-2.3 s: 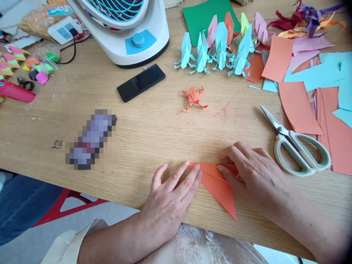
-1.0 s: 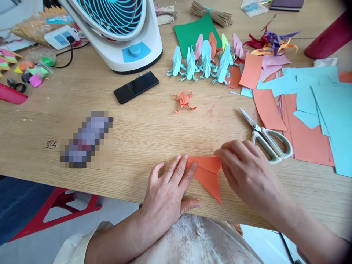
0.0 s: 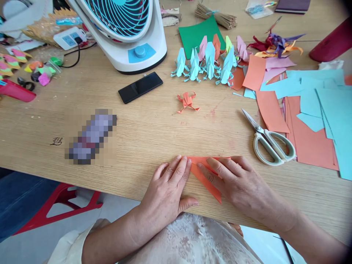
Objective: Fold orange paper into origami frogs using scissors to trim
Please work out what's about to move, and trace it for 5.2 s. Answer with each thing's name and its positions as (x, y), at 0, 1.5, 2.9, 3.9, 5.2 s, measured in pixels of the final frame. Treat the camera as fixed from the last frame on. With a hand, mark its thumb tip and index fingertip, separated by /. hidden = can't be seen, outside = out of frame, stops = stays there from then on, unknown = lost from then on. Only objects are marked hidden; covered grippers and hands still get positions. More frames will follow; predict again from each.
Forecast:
orange folded paper triangle: (208, 175) (208, 172) (211, 168) (208, 169) (201, 159)
left hand: (201, 202)/(190, 164) (195, 193)/(191, 164) (216, 205)/(215, 171) (192, 177)/(206, 171) (181, 167)/(196, 172)
right hand: (220, 178)/(201, 168) (234, 191)/(218, 184) (226, 193)/(219, 179) (240, 162)/(227, 156) (219, 182)/(200, 179)

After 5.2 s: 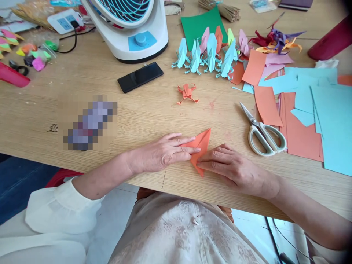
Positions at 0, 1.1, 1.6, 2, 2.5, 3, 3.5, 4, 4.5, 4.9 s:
orange folded paper triangle: (198, 148) (199, 147) (200, 148) (199, 151) (197, 156) (196, 154) (198, 152) (199, 126) (208, 124) (212, 125)
left hand: (178, 156)/(192, 161) (178, 150)/(200, 145) (186, 158)/(199, 155) (188, 156)/(197, 152) (187, 157)/(192, 155) (182, 158)/(198, 152) (186, 155)/(193, 156) (194, 131)/(194, 132) (214, 122)/(211, 120) (212, 126)/(210, 124)
right hand: (214, 169)/(196, 166) (205, 165)/(188, 158) (211, 165)/(196, 156) (206, 155)/(196, 144) (212, 156)/(198, 149) (210, 153)/(204, 152) (209, 157)/(201, 154) (217, 134)/(209, 132) (225, 129)/(231, 141) (228, 122)/(233, 135)

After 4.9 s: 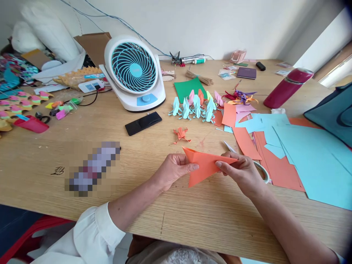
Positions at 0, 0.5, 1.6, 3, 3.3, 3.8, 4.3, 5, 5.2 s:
orange folded paper triangle: (203, 164) (203, 162) (202, 172) (205, 170) (205, 171) (204, 173) (207, 180) (208, 180) (206, 173)
left hand: (203, 167)/(202, 163) (200, 164)/(196, 167) (202, 168)/(199, 170) (210, 169)/(198, 172) (209, 171)/(200, 175) (207, 175)/(197, 177) (206, 180)/(196, 181) (206, 180)/(196, 180) (208, 175)/(200, 176)
right hand: (215, 162)/(222, 172) (209, 163)/(206, 161) (215, 165)/(209, 168) (206, 167)/(210, 173) (206, 168)/(209, 173) (206, 174)/(209, 175) (229, 152)/(233, 159) (235, 148)/(238, 156) (208, 173)/(215, 176)

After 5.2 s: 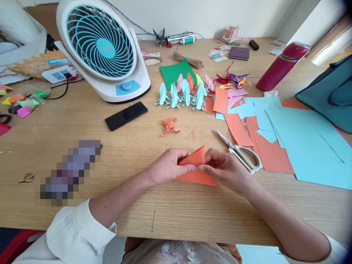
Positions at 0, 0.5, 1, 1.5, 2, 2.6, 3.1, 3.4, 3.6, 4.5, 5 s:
orange folded paper triangle: (197, 166) (199, 162) (198, 168) (201, 167) (205, 154) (213, 154) (211, 151) (208, 152) (200, 161) (191, 172) (190, 176)
left hand: (199, 168)/(190, 170) (197, 167)/(192, 169) (196, 171)/(188, 172) (197, 172)/(192, 172) (194, 152)/(187, 155) (194, 154)/(193, 155) (191, 148)/(189, 153) (189, 150)/(189, 151) (194, 162)/(192, 158) (193, 162)/(188, 168) (193, 164)/(188, 169)
right hand: (199, 166)/(206, 169) (201, 161)/(210, 169) (196, 166)/(195, 167) (204, 160)/(206, 163) (210, 152)/(206, 148) (204, 154)/(206, 157) (213, 152)/(213, 153) (211, 153)/(216, 160) (201, 161)/(215, 169) (197, 163)/(206, 169) (200, 158)/(208, 166)

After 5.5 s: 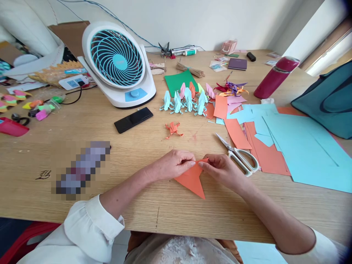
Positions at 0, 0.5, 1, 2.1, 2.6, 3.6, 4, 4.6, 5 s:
orange folded paper triangle: (193, 176) (194, 170) (194, 167) (190, 171) (180, 178) (183, 173) (184, 174) (185, 176) (190, 177)
left hand: (195, 163)/(190, 171) (180, 143)/(181, 148) (172, 160)/(174, 158) (184, 162)/(181, 163) (184, 164)/(177, 165) (190, 175)/(183, 182) (180, 174)/(182, 181) (186, 183)/(187, 184) (189, 182)/(195, 181)
right hand: (196, 165)/(204, 173) (207, 156)/(213, 165) (209, 154)/(211, 163) (206, 160)/(206, 165) (199, 188)/(186, 183) (203, 185)/(194, 179) (202, 184)/(194, 181) (205, 189)/(197, 190) (206, 191)/(198, 195)

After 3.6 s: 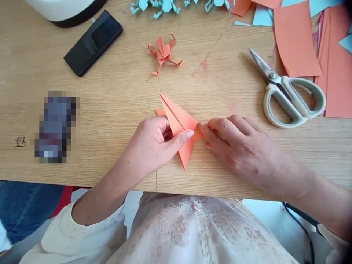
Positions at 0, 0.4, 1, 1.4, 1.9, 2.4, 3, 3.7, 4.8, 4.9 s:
orange folded paper triangle: (181, 129) (183, 130) (186, 132) (193, 134) (194, 134) (201, 136) (207, 139) (205, 138) (206, 134) (208, 134)
left hand: (192, 132)/(183, 141) (176, 131)/(180, 142) (187, 143)/(189, 144) (191, 141)/(201, 139) (192, 142)/(202, 135) (189, 143)/(204, 137) (200, 160)/(205, 138) (205, 173)/(210, 133) (208, 153)/(209, 126) (211, 158)/(209, 126)
right hand: (213, 143)/(200, 135) (211, 142)/(199, 139) (216, 149)/(204, 149) (217, 152)/(205, 155) (216, 157)/(203, 155) (216, 162)/(203, 154) (226, 169)/(216, 150) (220, 158)/(222, 130) (218, 151)/(227, 124) (219, 150)/(230, 123)

